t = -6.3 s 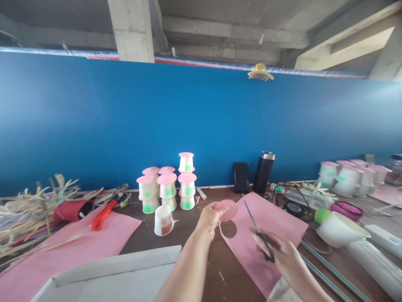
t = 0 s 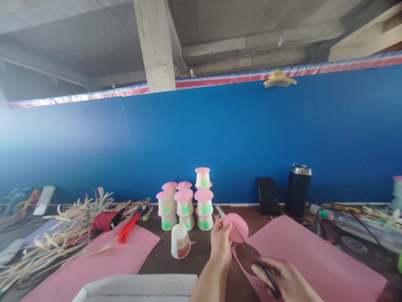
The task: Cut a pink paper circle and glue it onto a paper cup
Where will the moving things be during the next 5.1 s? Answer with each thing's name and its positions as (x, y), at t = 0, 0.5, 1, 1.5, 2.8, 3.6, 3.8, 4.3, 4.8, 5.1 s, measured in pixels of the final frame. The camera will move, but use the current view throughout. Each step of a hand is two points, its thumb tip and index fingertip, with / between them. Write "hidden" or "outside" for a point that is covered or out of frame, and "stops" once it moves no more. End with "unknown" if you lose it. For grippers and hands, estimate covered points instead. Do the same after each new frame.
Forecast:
pink paper circle: (236, 227) (236, 227) (236, 228) (236, 228) (236, 228) (231, 225) (235, 226) (244, 234) (247, 236) (251, 240)
black-handled scissors: (258, 263) (258, 263) (258, 263) (258, 263) (258, 263) (264, 264) (265, 264) (266, 267) (257, 272) (258, 274)
left hand: (232, 220)/(229, 219) (233, 219)/(230, 220) (232, 219)/(230, 219) (233, 219)/(230, 219) (233, 220)/(231, 220) (228, 217)/(226, 216) (231, 220)/(229, 217) (238, 224)/(239, 223) (241, 226)/(240, 226) (247, 229)/(245, 230)
right hand: (251, 266)/(259, 282) (250, 264)/(258, 282) (249, 265)/(253, 280) (250, 264)/(254, 280) (249, 266)/(256, 280) (264, 269)/(277, 275) (269, 271)/(278, 277) (274, 275)/(273, 278) (263, 271)/(263, 275) (262, 251)/(265, 263)

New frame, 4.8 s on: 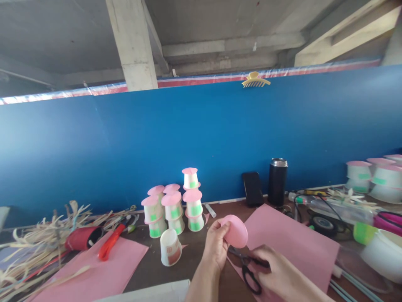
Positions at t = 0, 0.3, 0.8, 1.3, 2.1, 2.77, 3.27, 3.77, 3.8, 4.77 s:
pink paper circle: (236, 231) (240, 234) (250, 235) (250, 232) (249, 233) (236, 228) (233, 225) (231, 222) (231, 221) (233, 224)
left hand: (229, 222)/(229, 222) (235, 224)/(234, 225) (250, 237)/(248, 231) (253, 240)/(244, 225) (249, 238)/(255, 237) (236, 231)/(237, 231) (233, 231)/(235, 232) stops
right hand: (252, 262)/(253, 265) (250, 243)/(253, 254) (258, 234)/(264, 248) (257, 235)/(262, 250) (256, 236)/(262, 252) (257, 234)/(263, 253) (259, 236)/(263, 245) unknown

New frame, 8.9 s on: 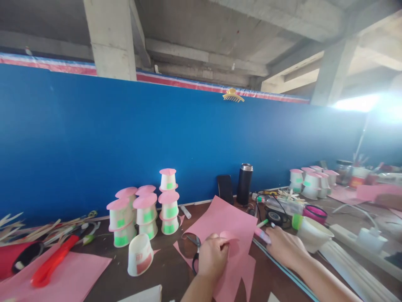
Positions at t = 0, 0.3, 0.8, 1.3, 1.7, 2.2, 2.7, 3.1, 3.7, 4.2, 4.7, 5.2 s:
pink and white glue stick: (263, 236) (258, 220) (245, 232) (240, 236) (234, 239) (231, 239) (232, 239) (241, 233) (235, 242) (235, 242) (234, 243) (243, 236)
right hand: (274, 242)/(268, 238) (255, 224)/(257, 227) (240, 236)/(241, 235) (236, 243)/(236, 243) (233, 248)/(230, 246) (234, 248)/(229, 246) (234, 248)/(233, 250) (238, 243)/(239, 245) (233, 249)/(233, 249) (234, 250)/(232, 249) (235, 252)/(233, 251) (240, 243)/(241, 241)

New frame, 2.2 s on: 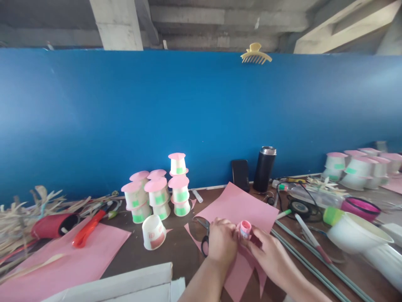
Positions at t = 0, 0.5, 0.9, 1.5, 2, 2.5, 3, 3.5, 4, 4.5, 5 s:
pink and white glue stick: (245, 230) (246, 230) (258, 225) (250, 234) (251, 233) (249, 234) (260, 228) (254, 231) (244, 226) (253, 229) (248, 228)
right hand: (247, 237)/(242, 235) (248, 238)/(246, 239) (252, 233)/(253, 235) (247, 239)/(247, 238) (248, 239)/(245, 237) (249, 242)/(246, 240) (255, 233)/(256, 231) (251, 237)/(252, 238) (247, 231)/(243, 232) (250, 235)/(252, 237) (247, 236)/(245, 234)

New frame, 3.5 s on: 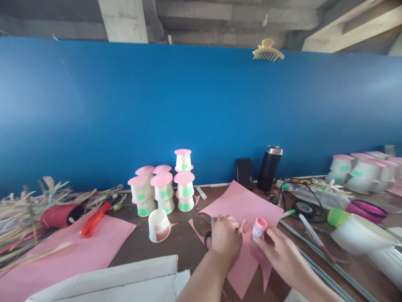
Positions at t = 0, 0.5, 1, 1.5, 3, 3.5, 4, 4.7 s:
pink and white glue stick: (259, 228) (249, 223) (258, 226) (253, 225) (259, 233) (261, 235) (264, 230) (254, 233)
right hand: (256, 234)/(256, 236) (251, 229)/(248, 230) (255, 232)/(256, 234) (252, 233)/(249, 231) (253, 238)/(254, 239) (255, 239)/(255, 238) (258, 236)/(258, 236) (252, 239)/(248, 234)

